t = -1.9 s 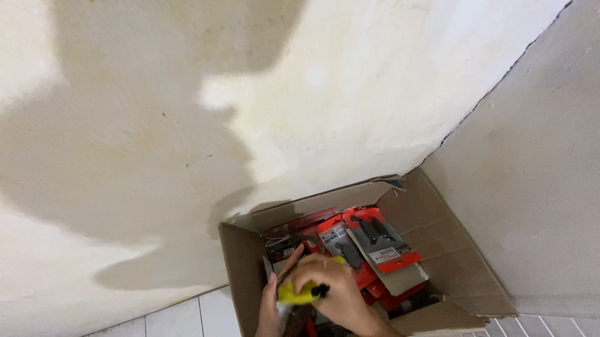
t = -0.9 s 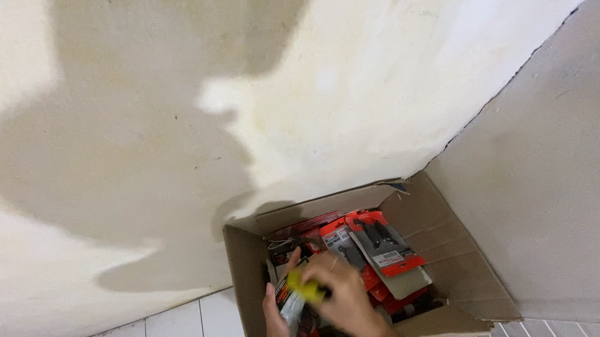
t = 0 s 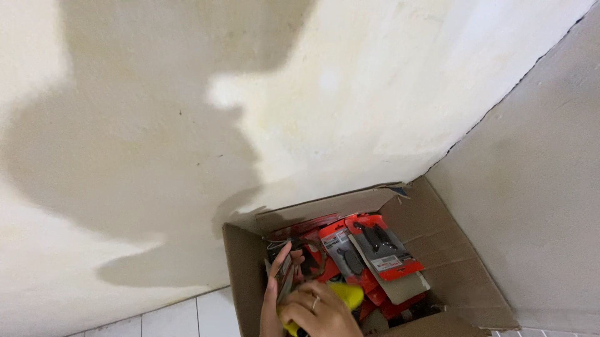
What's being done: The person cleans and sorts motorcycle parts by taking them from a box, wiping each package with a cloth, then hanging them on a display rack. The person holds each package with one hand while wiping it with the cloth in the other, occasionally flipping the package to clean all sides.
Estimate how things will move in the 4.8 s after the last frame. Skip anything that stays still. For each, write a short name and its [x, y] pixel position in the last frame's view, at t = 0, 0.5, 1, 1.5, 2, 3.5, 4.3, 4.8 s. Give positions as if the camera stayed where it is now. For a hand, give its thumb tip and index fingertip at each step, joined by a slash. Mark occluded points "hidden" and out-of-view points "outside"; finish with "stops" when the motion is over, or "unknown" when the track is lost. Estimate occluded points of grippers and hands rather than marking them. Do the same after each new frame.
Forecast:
red and black plastic parts package: [288, 286] [262, 301] [259, 304] [284, 312] [297, 313] [294, 282] [286, 299] [283, 306]
yellow cloth with black trim: [333, 300] [278, 330] [305, 327] [326, 299] [324, 302] [308, 309] [314, 284] [318, 273]
left hand: [268, 272]/[286, 246] [215, 321]/[224, 274] [202, 318]/[223, 276] [244, 307]/[274, 274] [266, 298]/[301, 265] [262, 278]/[303, 256] [259, 285]/[298, 257] [253, 273]/[292, 256]
right hand: [284, 320]/[291, 317] [290, 329]/[295, 330] [305, 324]/[311, 325] [322, 298]/[331, 286] [326, 306]/[328, 291] [293, 321]/[297, 315] [306, 291]/[296, 299] [297, 294]/[295, 306]

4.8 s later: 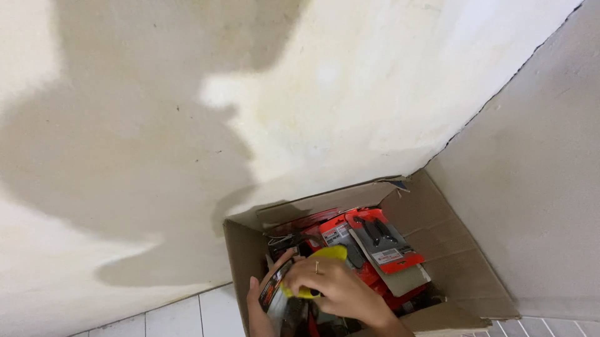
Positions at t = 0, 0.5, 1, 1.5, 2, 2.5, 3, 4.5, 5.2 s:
red and black plastic parts package: [282, 301] [283, 284] [280, 277] [273, 290] [271, 295] [287, 302] [285, 301] [284, 296] [283, 283]
yellow cloth with black trim: [316, 269] [307, 284] [307, 307] [287, 324] [322, 303] [318, 287] [308, 277] [321, 270] [299, 295]
left hand: [252, 269]/[291, 252] [253, 268]/[296, 254] [266, 279]/[258, 242] [232, 290]/[245, 251] [214, 289]/[244, 251] [251, 282]/[288, 251] [248, 283]/[280, 249] outside/[301, 309] [272, 262]/[298, 252]
right hand: [295, 289]/[293, 302] [285, 327]/[290, 324] [283, 320]/[290, 309] [286, 334]/outside [320, 290]/[335, 291] [304, 279]/[322, 272] [294, 290]/[306, 287] [340, 273]/[350, 251] [305, 313]/[300, 293]

